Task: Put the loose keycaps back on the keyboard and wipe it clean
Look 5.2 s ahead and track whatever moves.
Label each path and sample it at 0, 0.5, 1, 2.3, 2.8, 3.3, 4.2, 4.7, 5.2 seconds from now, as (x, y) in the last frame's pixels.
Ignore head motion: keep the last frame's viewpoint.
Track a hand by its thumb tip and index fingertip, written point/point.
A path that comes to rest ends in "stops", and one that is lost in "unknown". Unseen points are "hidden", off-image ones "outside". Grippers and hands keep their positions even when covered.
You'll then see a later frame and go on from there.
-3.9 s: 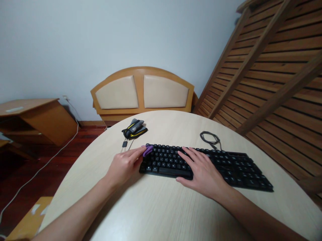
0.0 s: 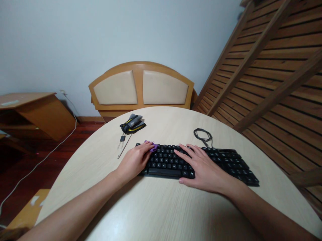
purple cleaning cloth: (152, 147) (152, 147) (150, 157) (151, 146) (151, 146) (151, 146) (150, 159) (149, 165) (148, 141)
left hand: (149, 152)/(157, 147) (149, 151)/(157, 147) (144, 169)/(155, 157) (149, 152)/(157, 147) (146, 154)/(157, 147) (145, 155)/(157, 149) (144, 167)/(158, 162) (143, 170)/(155, 173) (140, 146)/(150, 139)
right hand: (181, 178)/(175, 151) (182, 178)/(178, 150) (182, 177)/(179, 147) (178, 184)/(176, 151) (180, 182)/(177, 150) (178, 179)/(179, 145) (179, 176)/(181, 145) (179, 177)/(181, 146) (178, 176)/(179, 148)

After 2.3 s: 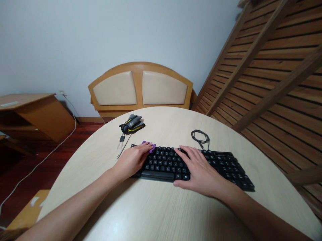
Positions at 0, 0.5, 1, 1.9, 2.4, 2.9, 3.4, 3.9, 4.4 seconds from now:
purple cleaning cloth: (150, 146) (150, 146) (150, 146) (149, 159) (148, 165) (147, 141) (150, 143) (151, 147) (151, 149)
left hand: (148, 152)/(156, 147) (145, 154)/(156, 147) (144, 155)/(156, 149) (143, 167)/(157, 162) (142, 170)/(154, 173) (139, 146)/(149, 139) (148, 150)/(157, 145) (145, 155)/(157, 151) (144, 157)/(158, 153)
right hand: (176, 183)/(175, 151) (178, 181)/(176, 150) (177, 179)/(178, 145) (177, 176)/(179, 145) (177, 176)/(179, 146) (177, 176)/(178, 148) (174, 183)/(174, 152) stops

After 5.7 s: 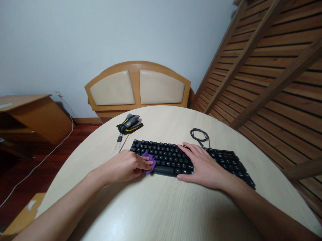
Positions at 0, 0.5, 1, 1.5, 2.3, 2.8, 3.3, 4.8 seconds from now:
purple cleaning cloth: (149, 162) (146, 167) (144, 146) (142, 153) (154, 145) (155, 152) (155, 160) (159, 167)
left hand: (139, 168)/(156, 171) (137, 171)/(147, 180) (136, 152)/(148, 148) (135, 160)/(146, 160) (149, 152)/(158, 146) (151, 158)/(161, 155) (150, 169)/(162, 166) (152, 176)/(162, 178)

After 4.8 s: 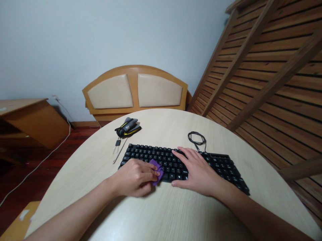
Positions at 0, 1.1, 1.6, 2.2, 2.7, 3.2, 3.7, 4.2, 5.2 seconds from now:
purple cleaning cloth: (157, 171) (153, 154) (155, 152) (154, 157) (158, 173) (161, 150) (159, 150) (158, 148) (160, 150)
black wired keyboard: (183, 168) (180, 173) (179, 173) (180, 173) (180, 173) (178, 172) (177, 169) (173, 164) (174, 164)
left hand: (150, 181)/(160, 183) (149, 159)/(158, 154) (153, 157)/(161, 153) (152, 170)/(163, 165) (152, 179)/(165, 177) (156, 154)/(163, 149) (157, 159)/(167, 155) (158, 157)/(166, 153) (150, 148)/(151, 146)
right hand: (173, 184)/(173, 152) (171, 191)/(169, 156) (171, 191)/(170, 156) (170, 193)/(169, 157) (170, 192)/(169, 156) (170, 189)/(169, 155) (169, 186)/(169, 153) (172, 180)/(169, 150) (168, 150)/(158, 149)

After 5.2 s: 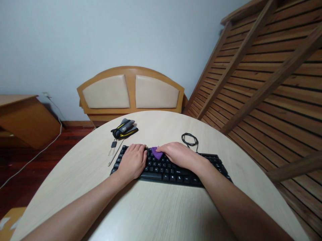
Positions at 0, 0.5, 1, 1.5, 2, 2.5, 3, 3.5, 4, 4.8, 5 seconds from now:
purple cleaning cloth: (157, 152) (153, 153) (152, 166) (159, 145) (161, 154) (153, 155) (159, 178) (160, 157) (163, 172) (167, 151) (166, 152)
left hand: (147, 150)/(148, 148) (145, 149)/(149, 147) (145, 149)/(149, 146) (149, 151)/(151, 145) (149, 151)/(151, 147) (148, 150)/(151, 148) (148, 150)/(151, 148) (151, 154)/(150, 148) (151, 153)/(150, 148) (157, 175)/(159, 146) (159, 181)/(159, 147)
right hand: (165, 152)/(155, 152) (160, 154)/(153, 153) (157, 168)/(154, 172) (166, 149)/(158, 148) (169, 156)/(164, 158) (159, 158)/(153, 158) (166, 178)/(163, 184) (166, 160)/(162, 162) (167, 183)/(165, 188) (170, 152)/(169, 153) (171, 151)/(169, 153)

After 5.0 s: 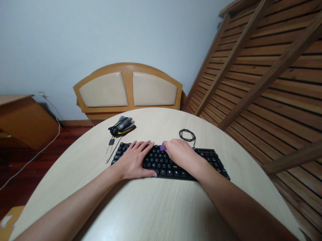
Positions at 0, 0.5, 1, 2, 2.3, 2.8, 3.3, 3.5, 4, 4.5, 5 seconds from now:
purple cleaning cloth: (163, 148) (159, 159) (167, 135) (174, 139) (173, 145) (171, 156) (175, 168) (175, 144) (166, 146) (166, 158) (170, 160)
black wired keyboard: (170, 162) (164, 155) stops
left hand: (156, 176)/(156, 144) (155, 168)/(152, 140) stops
right hand: (168, 147)/(166, 149) (163, 162)/(163, 164) (170, 137)/(165, 136) (177, 139)/(172, 141) (177, 146)/(171, 148) (174, 153)/(174, 157) (179, 165)/(178, 169) (179, 146)/(174, 148) (171, 148)/(166, 150) (170, 158)/(170, 164) (174, 158)/(170, 162)

